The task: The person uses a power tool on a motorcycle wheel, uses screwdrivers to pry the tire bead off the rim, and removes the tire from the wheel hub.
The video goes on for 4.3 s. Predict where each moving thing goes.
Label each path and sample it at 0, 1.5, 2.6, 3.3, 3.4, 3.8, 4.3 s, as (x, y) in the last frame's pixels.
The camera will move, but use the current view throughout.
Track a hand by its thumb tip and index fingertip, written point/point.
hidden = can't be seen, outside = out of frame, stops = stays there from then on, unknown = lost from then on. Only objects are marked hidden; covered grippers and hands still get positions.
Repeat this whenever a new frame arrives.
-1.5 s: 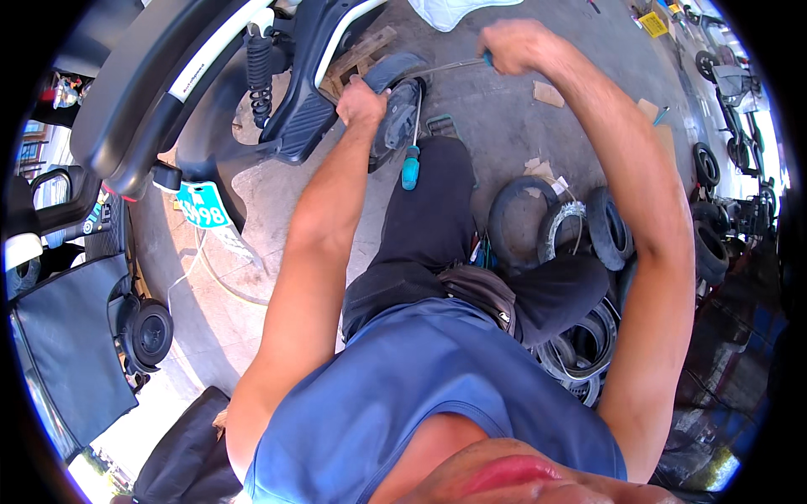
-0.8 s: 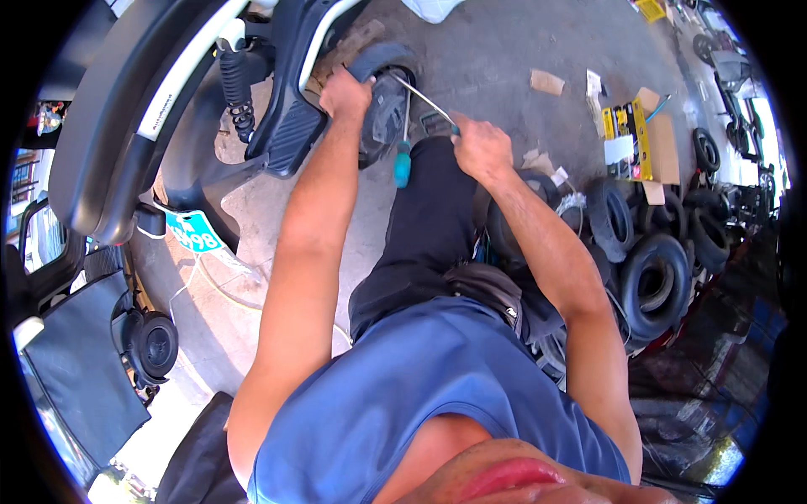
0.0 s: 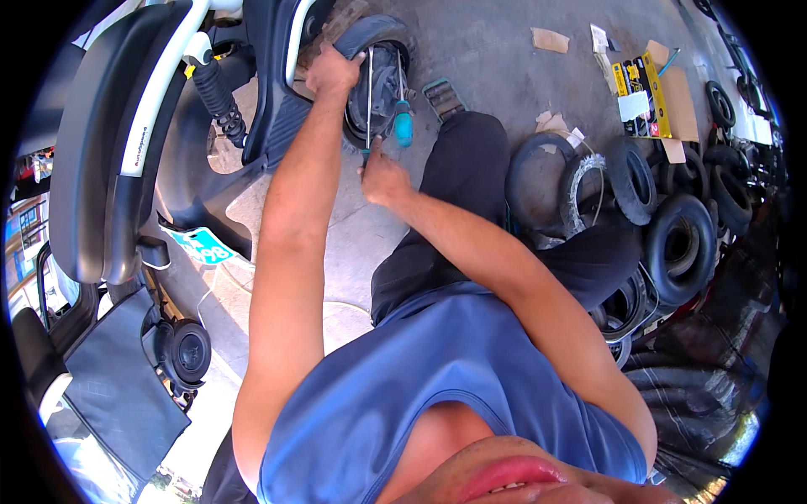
black rubber scooter tire: (368, 38) (366, 61) (358, 45) (346, 48) (346, 48) (344, 60) (355, 42)
teal-handled tire lever: (369, 111) hidden (414, 103) (386, 156) (383, 163) (373, 179) (354, 175)
left hand: (364, 56)/(327, 50) (356, 81)/(339, 44) (355, 68)/(323, 40) (352, 58)/(321, 37) (353, 58)/(323, 36) (358, 58)/(330, 35) (357, 58)/(331, 34)
right hand: (362, 169)/(383, 140) (364, 39)/(364, 35) (449, 128)/(456, 120) (406, 216)/(407, 190) (404, 228)/(405, 194) (380, 244)/(385, 205) (351, 233)/(361, 197)

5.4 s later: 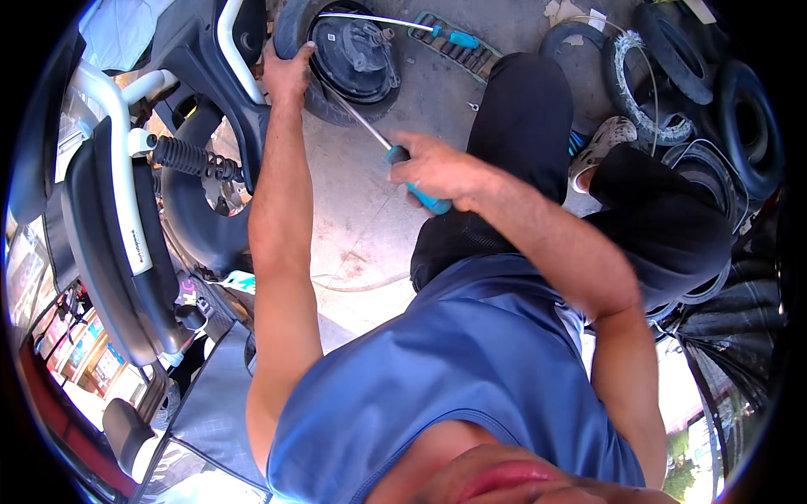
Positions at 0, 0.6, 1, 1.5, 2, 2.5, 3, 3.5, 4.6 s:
black rubber scooter tire: (303, 38) (306, 33) (302, 40) (305, 40) (298, 43) (302, 54) stops
teal-handled tire lever: (381, 139) (345, 118) (357, 72) (406, 50) (370, 155) (397, 149) (377, 164) (412, 124) (398, 100)
right hand: (392, 178)/(385, 142) (363, 185)/(370, 165) (405, 109)/(400, 88) (467, 43)/(462, 32) (392, 208)/(401, 205) (436, 209)/(433, 180) (394, 230)/(397, 192) (461, 162)/(452, 146) (460, 119)/(440, 96)

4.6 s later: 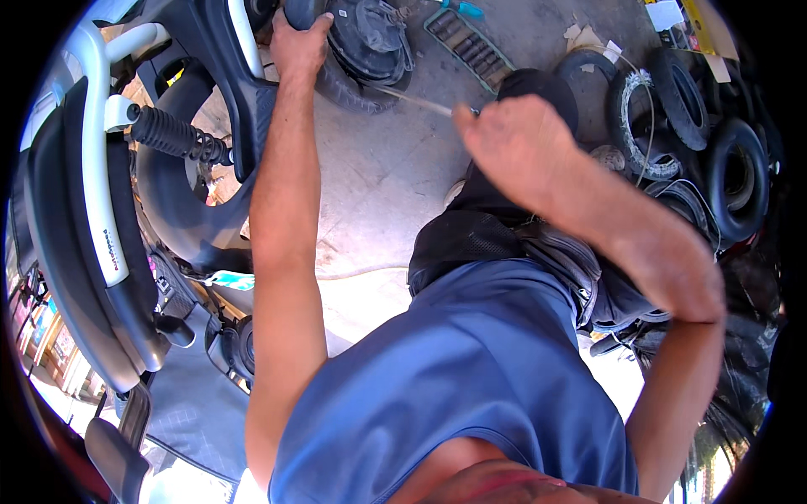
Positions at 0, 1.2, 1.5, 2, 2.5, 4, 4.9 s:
black rubber scooter tire: (315, 31) (306, 10) (301, 13) (310, 27) (314, 32) (324, 32) (325, 8)
teal-handled tire lever: (426, 103) (385, 142) (430, 112) (406, 146) (408, 149) (455, 75) (556, 94)
left hand: (330, 16)/(280, 4) (313, 10)/(268, 15) (316, 7)/(273, 11) (318, 6)/(276, 4) outside/(284, 1) (331, 10)/(286, 2) (337, 6)/(286, 1)
right hand: (488, 139)/(471, 109) (406, 204)/(408, 197) (472, 195)/(463, 161) (422, 221)/(429, 172) (431, 194)/(417, 157) (515, 78)/(492, 57) (571, 112)/(574, 102)

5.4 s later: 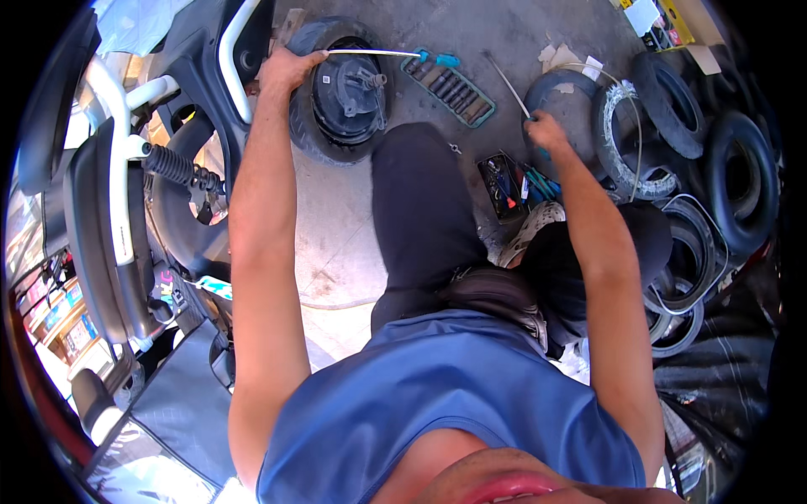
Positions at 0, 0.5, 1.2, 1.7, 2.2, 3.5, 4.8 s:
black rubber scooter tire: (306, 88) (327, 88) (354, 74) (325, 94) (331, 73) (324, 81) (327, 67)
black wheel hub with rim: (349, 93) (363, 105) (369, 108) (355, 122) (361, 98) (356, 97) (349, 103)
teal-handled tire lever: (518, 101) (488, 47) (495, 58) stops
teal-handled tire lever: (393, 53) (405, 81) (407, 114) (469, 94) (493, 70) (394, 27) (383, 102)
left hand: (331, 57)/(286, 50) (331, 125)/(288, 114) (358, 92)/(316, 75) (335, 100)/(295, 87) (331, 108)/(293, 88) (333, 102)/(293, 89) (331, 76)/(288, 73)
right hand: (528, 125)/(531, 120) (484, 97)/(482, 70) (411, 120)/(412, 117) (483, 107)/(490, 104) (502, 74)/(507, 69) (405, 31)/(415, 23) (388, 145)/(398, 133)

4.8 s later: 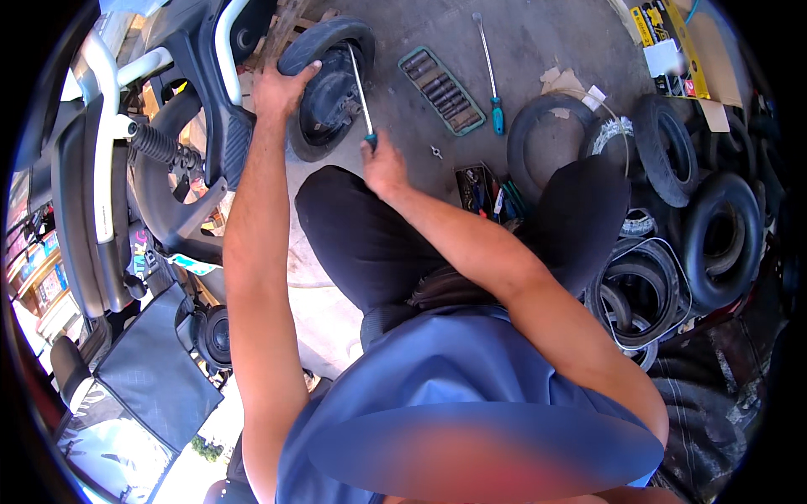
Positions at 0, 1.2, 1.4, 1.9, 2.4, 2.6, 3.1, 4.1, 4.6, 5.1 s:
black wheel hub with rim: (332, 96) (338, 88) (331, 87) (334, 86) (334, 88) (336, 81) (333, 81) (338, 79) (333, 90) (332, 104)
teal-handled tire lever: (363, 103) (372, 79) (412, 20) outside outside outside (409, 22) (428, 87) (203, 119) (242, 65)
left hand: (317, 68)/(275, 58) (312, 72)/(272, 64) (301, 81)/(264, 75) (308, 74)/(264, 72) (307, 78)/(267, 79) (309, 77)/(269, 77) (307, 75)/(269, 72) (315, 87)/(276, 74) (316, 77)/(282, 66) (332, 93)/(292, 60)
right hand: (363, 144)/(376, 132) (419, 96)/(408, 80) (460, 25)/(445, 6) outside outside outside (449, 30)/(445, 21) (480, 153)/(465, 108) unknown

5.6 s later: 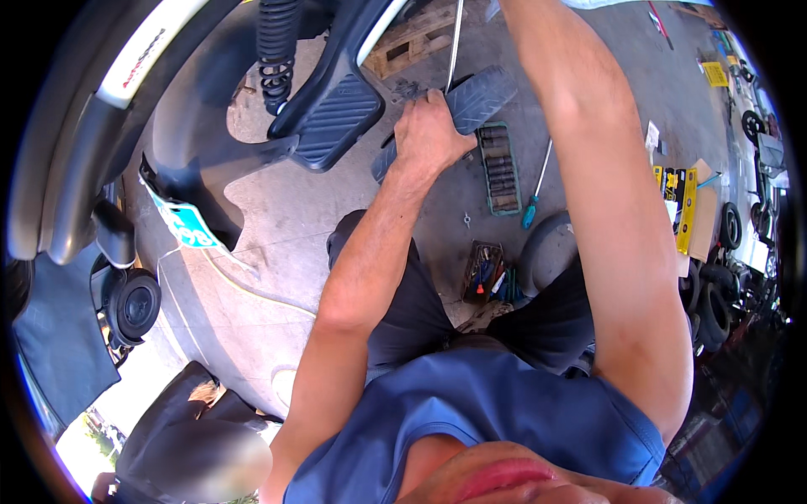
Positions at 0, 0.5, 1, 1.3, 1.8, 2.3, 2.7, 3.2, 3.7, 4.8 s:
black rubber scooter tire: (456, 113) (455, 109) (465, 111) (470, 116) (465, 136) (465, 136) (465, 136) (499, 149) (514, 162) (508, 199)
black wheel hub with rim: (439, 111) (435, 86) (426, 92) (432, 93) (438, 90) (441, 86) (434, 103) (433, 106) (440, 114) (425, 130)
teal-handled tire lever: (455, 38) (462, 32) (563, 138) (554, 164) (546, 185) (566, 178) (531, 194) (544, 221) (544, 221) hidden
left hand: (465, 138)/(436, 107) (461, 134)/(433, 101) (472, 139)/(439, 95) (477, 144)/(443, 95) (421, 115)/(406, 81) (421, 97)/(399, 71) (425, 101)/(399, 78) (426, 102)/(397, 84) (437, 110)/(404, 89) (408, 120)/(381, 92)
right hand: outside outside (599, 201)/(614, 180) (581, 226)/(578, 188) (562, 244)/(564, 210) (573, 247)/(581, 212) (528, 200)/(527, 189) (512, 153)/(555, 152) (524, 165)/(570, 159) (525, 216)/(560, 209)

